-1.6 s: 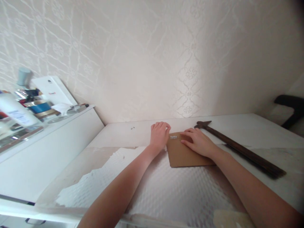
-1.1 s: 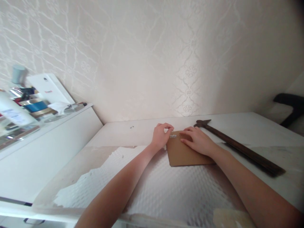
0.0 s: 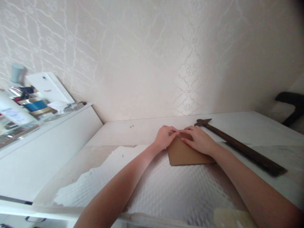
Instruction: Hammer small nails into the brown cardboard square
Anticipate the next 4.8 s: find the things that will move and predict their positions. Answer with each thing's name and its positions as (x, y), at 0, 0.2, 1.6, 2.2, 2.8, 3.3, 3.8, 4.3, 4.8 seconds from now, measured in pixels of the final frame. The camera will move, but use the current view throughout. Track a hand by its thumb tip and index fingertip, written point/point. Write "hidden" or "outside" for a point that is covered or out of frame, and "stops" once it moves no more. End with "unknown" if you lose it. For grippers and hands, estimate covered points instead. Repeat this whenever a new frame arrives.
hammer with dark wooden handle: (226, 137) (226, 137) (226, 136) (227, 135) (208, 130) (209, 131) stops
right hand: (182, 138)/(178, 133) (182, 138)/(178, 133) (203, 128)/(201, 124) (212, 128)/(213, 123) (203, 123)/(197, 114) (198, 128)/(188, 122) stops

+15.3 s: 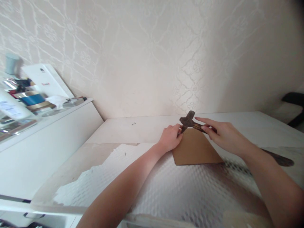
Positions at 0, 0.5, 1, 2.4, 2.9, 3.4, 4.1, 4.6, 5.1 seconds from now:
right hand: (203, 126)/(195, 117) (204, 126)/(195, 118) (203, 126)/(194, 118) (201, 128)/(192, 120) (204, 126)/(194, 120) (203, 126)/(193, 121) (200, 128)/(190, 122) stops

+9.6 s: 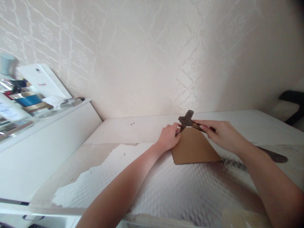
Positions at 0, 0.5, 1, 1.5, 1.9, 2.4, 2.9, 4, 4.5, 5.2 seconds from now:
hammer with dark wooden handle: (214, 130) (214, 129) (212, 131) (212, 131) (212, 130) (212, 129) (212, 130) (215, 129) (214, 130) (238, 133)
right hand: (201, 126)/(191, 121) (201, 125)/(191, 120) (199, 127)/(189, 121) (199, 127)/(189, 122) (199, 126)/(190, 121) (200, 126)/(191, 121) (199, 126)/(190, 121) (202, 125)/(192, 120) (202, 125)/(192, 121) (221, 122)/(223, 118)

